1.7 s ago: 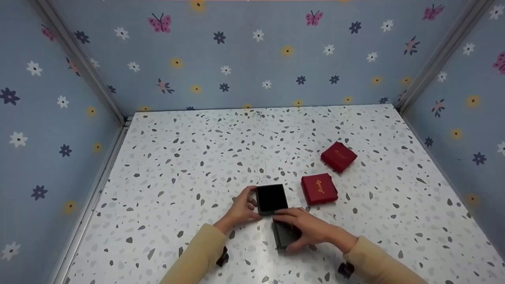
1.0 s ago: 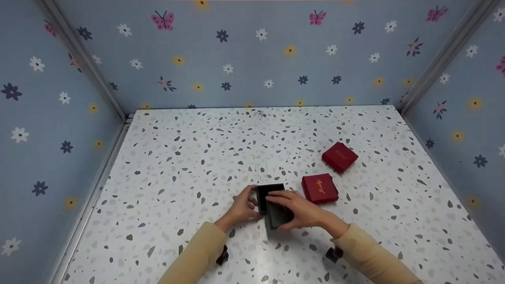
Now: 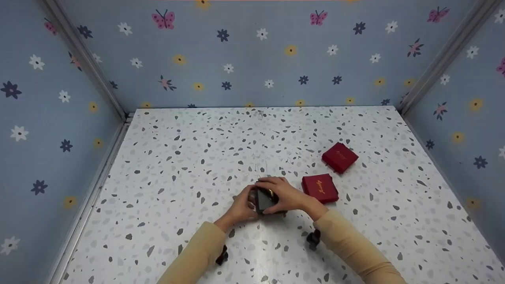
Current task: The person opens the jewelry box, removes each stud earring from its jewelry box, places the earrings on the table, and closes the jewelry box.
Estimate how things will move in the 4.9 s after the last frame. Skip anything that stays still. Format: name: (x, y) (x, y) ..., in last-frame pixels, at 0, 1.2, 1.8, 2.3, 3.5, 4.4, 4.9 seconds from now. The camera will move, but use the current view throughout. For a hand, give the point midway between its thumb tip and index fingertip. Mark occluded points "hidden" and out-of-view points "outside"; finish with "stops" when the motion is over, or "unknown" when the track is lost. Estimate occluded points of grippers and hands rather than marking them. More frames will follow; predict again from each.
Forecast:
dark green jewelry box base: (270, 207) (270, 207) (270, 207) (270, 207) (281, 207) stops
left hand: (254, 197) (254, 197) (254, 197) (256, 197) (272, 194) stops
right hand: (254, 194) (254, 196) (254, 197) (256, 196) (299, 184) (308, 185) (309, 185)

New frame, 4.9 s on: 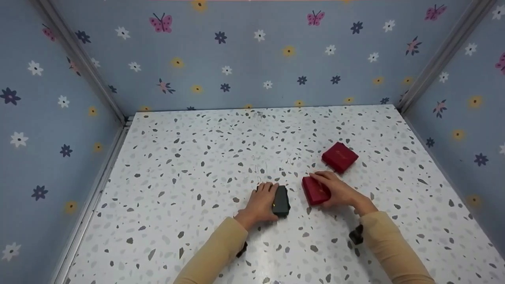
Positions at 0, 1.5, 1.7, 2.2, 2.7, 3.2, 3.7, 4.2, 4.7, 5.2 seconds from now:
dark green jewelry box base: (280, 211) (243, 189) (236, 185) (218, 179) (202, 176) (192, 176) (189, 177) (189, 177) (181, 179) (181, 179)
dark green jewelry box lid: (275, 200) (239, 180) (231, 176) (212, 169) (195, 167) (184, 168) (181, 170) (181, 170) stops
red jewelry box base: (317, 199) (284, 207) (279, 208) (270, 209) (268, 212) stops
red jewelry box lid: (317, 189) (285, 196) (280, 197) (270, 199) (269, 202) stops
left hand: (273, 196) (237, 178) (230, 175) (210, 168) (192, 165) (182, 166) (179, 166) (178, 167) (182, 166) (186, 162)
right hand: (309, 186) (278, 193) (273, 194) (264, 196) (262, 199) stops

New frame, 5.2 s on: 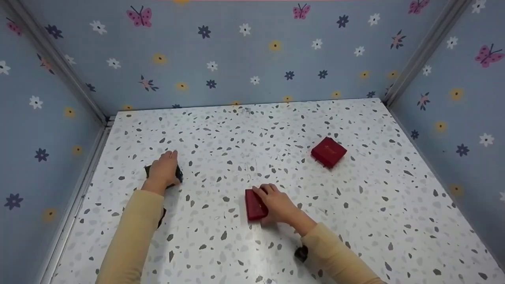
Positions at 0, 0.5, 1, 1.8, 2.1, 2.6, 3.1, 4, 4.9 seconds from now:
left hand: (172, 163) (188, 167) (208, 176) (234, 196) (240, 199) (242, 201) stops

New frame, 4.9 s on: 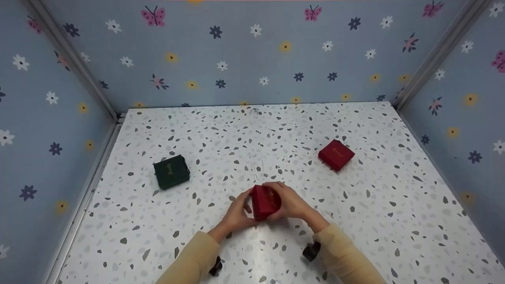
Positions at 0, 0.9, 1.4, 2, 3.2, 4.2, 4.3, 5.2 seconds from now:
red jewelry box lid: (267, 200) (274, 195) (280, 193) (293, 199) (303, 204) stops
right hand: (259, 198) (266, 193) (273, 190) (284, 197) (293, 202) (282, 191) (280, 190) (262, 193)

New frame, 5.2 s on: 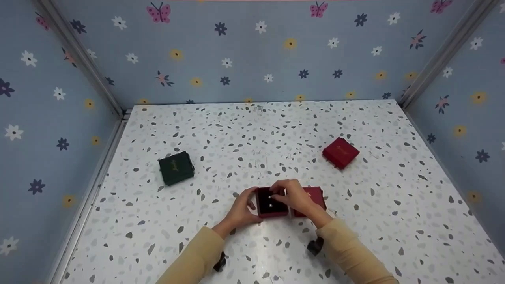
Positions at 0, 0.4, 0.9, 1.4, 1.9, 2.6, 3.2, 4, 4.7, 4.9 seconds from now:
pearl stud earring: (271, 197) (270, 197) (270, 197) (270, 195) (270, 186) (269, 166) (272, 156) stops
right hand: (266, 190) (264, 192) (264, 193) (264, 192) (264, 182) (264, 162) (267, 152) stops

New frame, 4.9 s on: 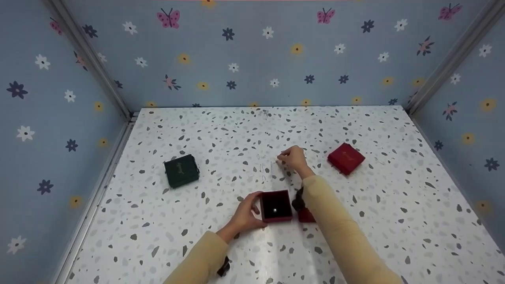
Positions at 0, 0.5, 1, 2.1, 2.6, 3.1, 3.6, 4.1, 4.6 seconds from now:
pearl stud earring: (275, 210) (275, 210) (275, 210) (275, 210) (275, 209) (275, 210) (275, 208) (275, 203) (277, 191)
right hand: (273, 154) (275, 153) (274, 164) (271, 201) (268, 206) (269, 206) (269, 205) (270, 199) (271, 187)

